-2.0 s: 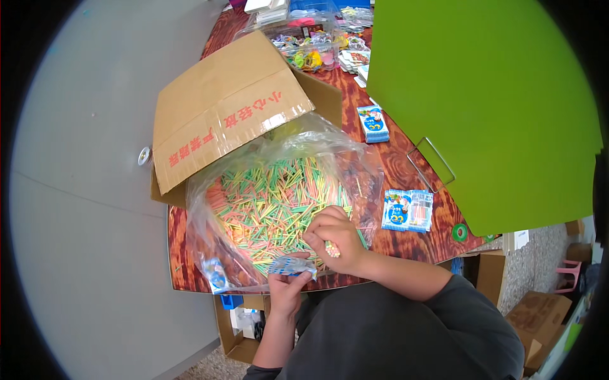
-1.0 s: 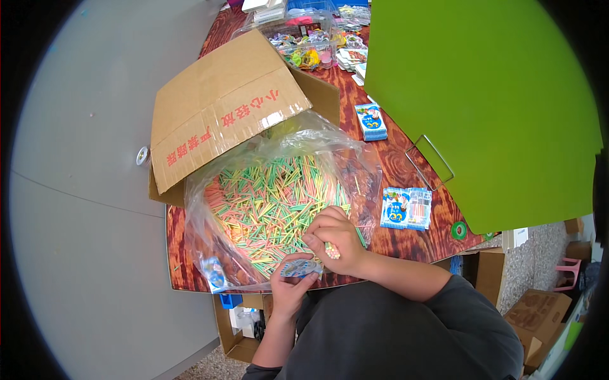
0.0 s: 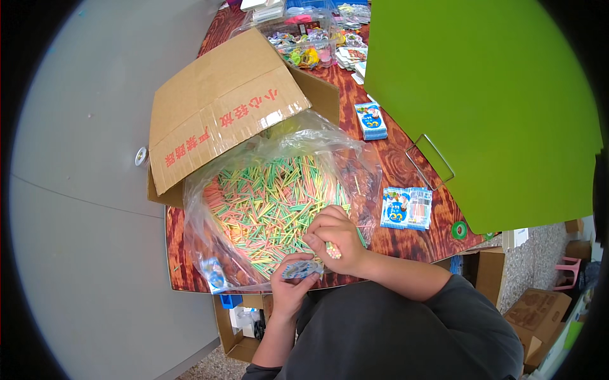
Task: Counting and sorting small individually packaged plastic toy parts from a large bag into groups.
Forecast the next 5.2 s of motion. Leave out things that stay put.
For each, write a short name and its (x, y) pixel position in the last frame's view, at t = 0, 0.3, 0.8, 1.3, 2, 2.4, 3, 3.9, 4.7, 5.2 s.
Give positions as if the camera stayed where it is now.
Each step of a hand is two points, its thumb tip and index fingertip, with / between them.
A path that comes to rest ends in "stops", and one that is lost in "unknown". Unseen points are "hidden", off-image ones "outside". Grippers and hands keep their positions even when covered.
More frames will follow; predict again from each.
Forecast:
blue and white candy packet: (302, 270) (303, 270) (302, 270) (303, 270) (307, 266) (304, 272) (308, 278) (315, 269) (331, 276) (334, 276)
bunch of colorful sticks: hidden (333, 250) (322, 222) (329, 222) (338, 238) (330, 244) (326, 267) hidden hidden hidden
left hand: (317, 275)/(310, 259) (317, 276)/(310, 259) (316, 274)/(307, 257) (317, 273)/(308, 256) (319, 264)/(311, 253) (320, 269)/(313, 254) (331, 274)/(324, 258) (326, 269)/(320, 250) (335, 277)/(334, 271) (342, 273)/(344, 268)

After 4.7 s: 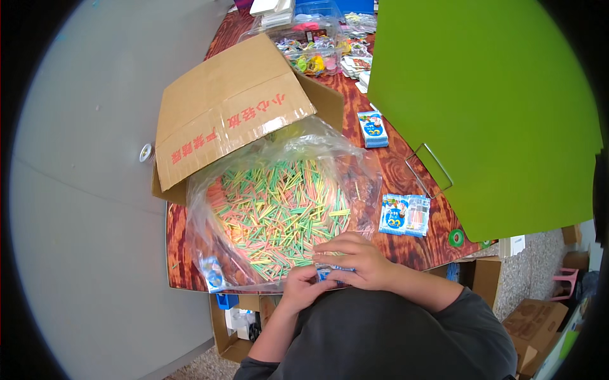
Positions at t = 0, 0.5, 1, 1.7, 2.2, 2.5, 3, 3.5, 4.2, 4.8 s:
blue and white candy packet: (330, 273) (331, 274) (361, 262) (398, 209) (389, 211) stops
blue and white candy packet: (212, 274) (212, 274) (212, 274) (212, 274) (210, 270) (210, 269) (210, 270) (290, 261) (318, 273) (315, 274)
left hand: (332, 280)/(331, 273) (339, 276)/(341, 272) (353, 278)/(353, 264) (215, 286)/(202, 278) (221, 287)/(218, 286) (218, 284)/(215, 283) (205, 278)/(204, 277) (283, 267)/(280, 262) (318, 279)/(313, 258) (318, 276)/(320, 262)
right hand: (329, 280)/(315, 262) (344, 271)/(319, 261) (362, 254)/(356, 246) (395, 208)/(397, 190) (383, 207)/(392, 188) (374, 213)/(383, 194) (364, 228)/(368, 210) (330, 279)/(321, 262) (329, 303)/(323, 283) (317, 308)/(314, 288)

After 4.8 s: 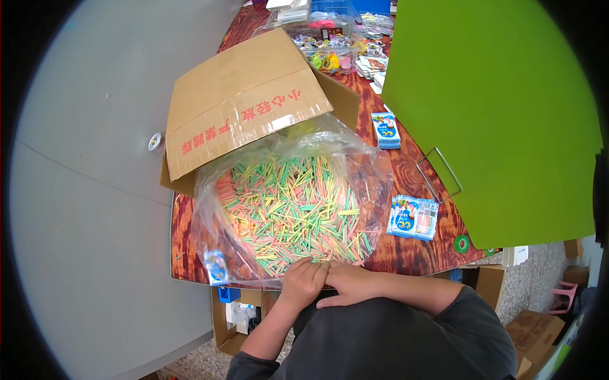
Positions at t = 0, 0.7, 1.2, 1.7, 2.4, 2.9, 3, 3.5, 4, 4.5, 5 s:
blue and white candy packet: (323, 272) (319, 273) (290, 266) (295, 268) (289, 257) (277, 260) (278, 259) (310, 258) (297, 250) (289, 252) (290, 256)
bunch of colorful sticks: hidden hidden hidden hidden (331, 225) (307, 242) (317, 230) (338, 201) (326, 235) (331, 256) (329, 250)
left hand: (324, 274)/(327, 261) (304, 275)/(308, 260) (284, 275)/(278, 258) (287, 277)/(282, 260) (293, 266)/(284, 252) (285, 268)/(274, 255) (288, 268)/(276, 255) (314, 268)/(305, 254) (311, 267)/(313, 250) (299, 267)/(305, 245) (299, 272)/(306, 256)
right hand: (321, 307)/(319, 287) (329, 300)/(317, 274) (329, 255)/(343, 241) (328, 250)/(332, 241) (323, 228)/(334, 229) (312, 251)/(320, 243) (313, 241)/(323, 231) (322, 201)/(324, 209) (305, 238)/(307, 238) (309, 252)/(307, 249) (311, 251)/(313, 244)

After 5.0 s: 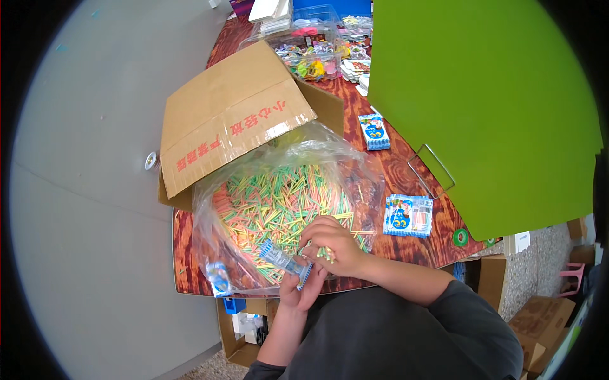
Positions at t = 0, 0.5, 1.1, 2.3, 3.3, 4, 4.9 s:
blue and white candy packet: (285, 262) (352, 300) (353, 287) (292, 256) (294, 252) (293, 252) (301, 281)
bunch of colorful sticks: (325, 254) (327, 249) (329, 248) (328, 250) (330, 248) (329, 253) (340, 263)
left hand: (297, 277)/(303, 261) (337, 298)/(331, 281) (338, 292)/(336, 278) (297, 270)/(310, 263) (295, 261)/(307, 253) (293, 264)/(306, 258) (305, 281)/(296, 271)
right hand: (307, 256)/(309, 249) (320, 248)/(315, 242) (317, 249)/(312, 241) (310, 246)/(309, 240) (308, 248)/(309, 246) (307, 248)/(311, 248) (315, 255)/(320, 253)

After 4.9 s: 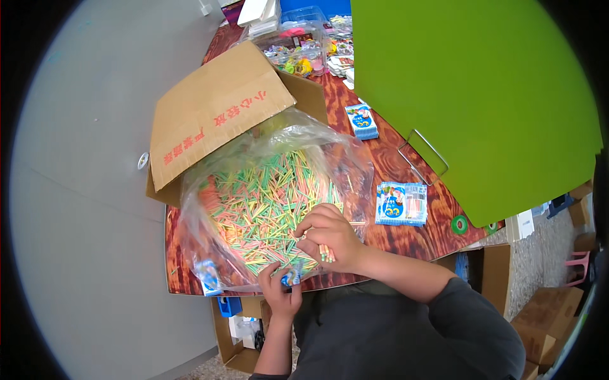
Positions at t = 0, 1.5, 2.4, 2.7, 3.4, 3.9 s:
blue and white candy packet: (291, 277) (300, 271) (308, 258) (326, 260) stops
bunch of colorful sticks: (326, 253) (311, 220) (325, 231) (339, 235) (350, 236) hidden
left hand: (295, 278)/(285, 267) (300, 278)/(287, 264) (310, 267)/(297, 247) (329, 267)/(319, 243) (338, 271)/(330, 248) (340, 267)/(333, 252)
right hand: (300, 244)/(305, 243) (285, 215)/(290, 213) (303, 229)/(283, 241) (316, 234)/(298, 251) (329, 239)/(309, 254) (331, 259)/(311, 236)

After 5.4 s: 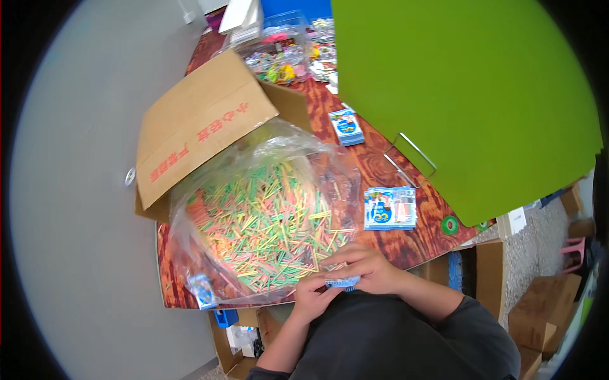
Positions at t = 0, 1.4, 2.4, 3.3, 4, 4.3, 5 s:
blue and white candy packet: (343, 281) (402, 207) stops
blue and white candy packet: (202, 292) (202, 286) hidden hidden hidden hidden (267, 322)
bunch of colorful sticks: hidden hidden hidden hidden (269, 175) (274, 168) (267, 191)
left hand: (342, 284)/(341, 277) (211, 302)/(207, 299) (267, 289)/(275, 289) (264, 280)/(273, 280) (266, 280)/(274, 279) (266, 290)/(274, 287) (263, 322)/(264, 313)
right hand: (339, 285)/(325, 277) (342, 262)/(338, 250) (337, 275)/(336, 261) (274, 187)/(287, 175) (264, 188)/(270, 170) (265, 187)/(269, 172) (258, 201)/(269, 196)

